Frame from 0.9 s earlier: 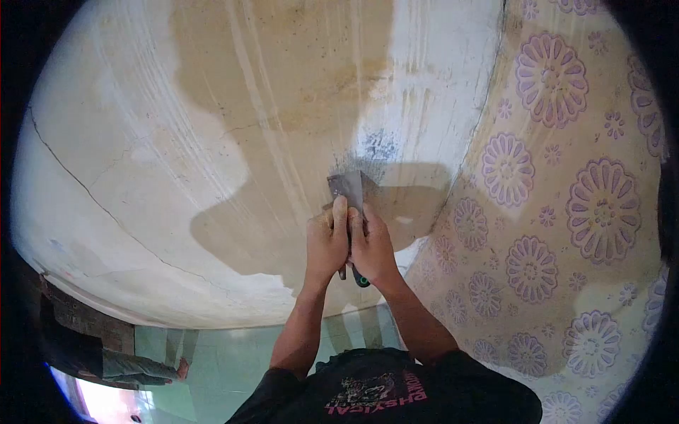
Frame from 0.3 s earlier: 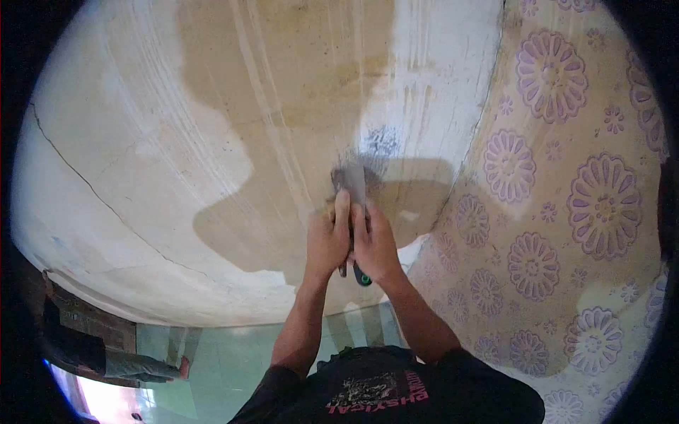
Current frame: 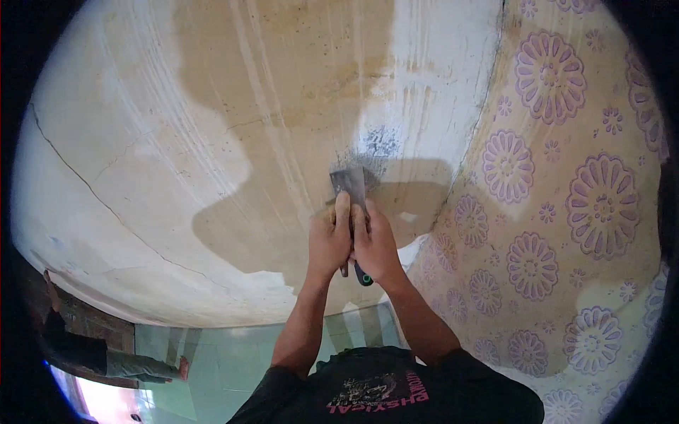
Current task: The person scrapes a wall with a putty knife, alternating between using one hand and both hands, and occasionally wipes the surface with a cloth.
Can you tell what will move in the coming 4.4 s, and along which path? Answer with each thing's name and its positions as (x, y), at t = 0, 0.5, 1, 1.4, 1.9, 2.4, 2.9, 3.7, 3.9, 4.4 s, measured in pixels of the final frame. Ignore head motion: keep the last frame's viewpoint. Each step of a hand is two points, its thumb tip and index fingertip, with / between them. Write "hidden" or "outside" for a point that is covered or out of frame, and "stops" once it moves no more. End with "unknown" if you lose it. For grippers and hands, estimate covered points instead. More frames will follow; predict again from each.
putty knife with black and green handle: (352, 208) (351, 211) (351, 199) (351, 220) (352, 233) (353, 229) (353, 230) (354, 226) (355, 234) (369, 229)
small brush with brown handle: (343, 263) (340, 265) (338, 259) (341, 270) (344, 277) (346, 275) (344, 276) (342, 272) (345, 281) (355, 278)
left hand: (341, 196)/(353, 220) (343, 195)/(351, 220) (339, 189)/(352, 217) (342, 210)/(348, 232) (347, 225)/(350, 240) (347, 220)/(352, 234) (348, 220)/(353, 236) (349, 218)/(353, 238) (350, 225)/(353, 243) (364, 230)/(368, 250)
right hand: (357, 211)/(354, 212) (352, 212)/(349, 213) (353, 202)/(349, 203) (354, 222)/(353, 220) (354, 231)/(353, 236) (355, 227)/(354, 232) (356, 229)/(354, 237) (354, 227)/(353, 233) (359, 232)/(355, 243) (372, 231)/(368, 238)

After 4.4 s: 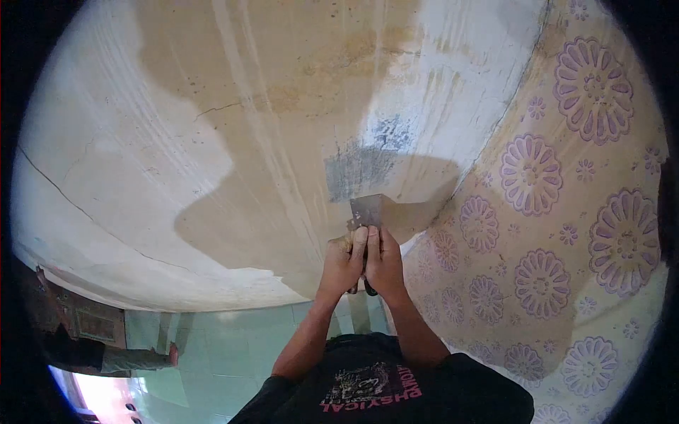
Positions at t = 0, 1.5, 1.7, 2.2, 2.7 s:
putty knife with black and green handle: (367, 228) (373, 230) (363, 238) (348, 234) (349, 230)
left hand: (363, 230)/(366, 251) (369, 227)/(374, 247) (357, 237)/(362, 256) (345, 229)/(348, 244) (346, 226)/(349, 243)
right hand: (371, 231)/(366, 237) (377, 233)/(371, 237) (367, 240)/(363, 246) (349, 232)/(346, 236) (350, 230)/(348, 232)

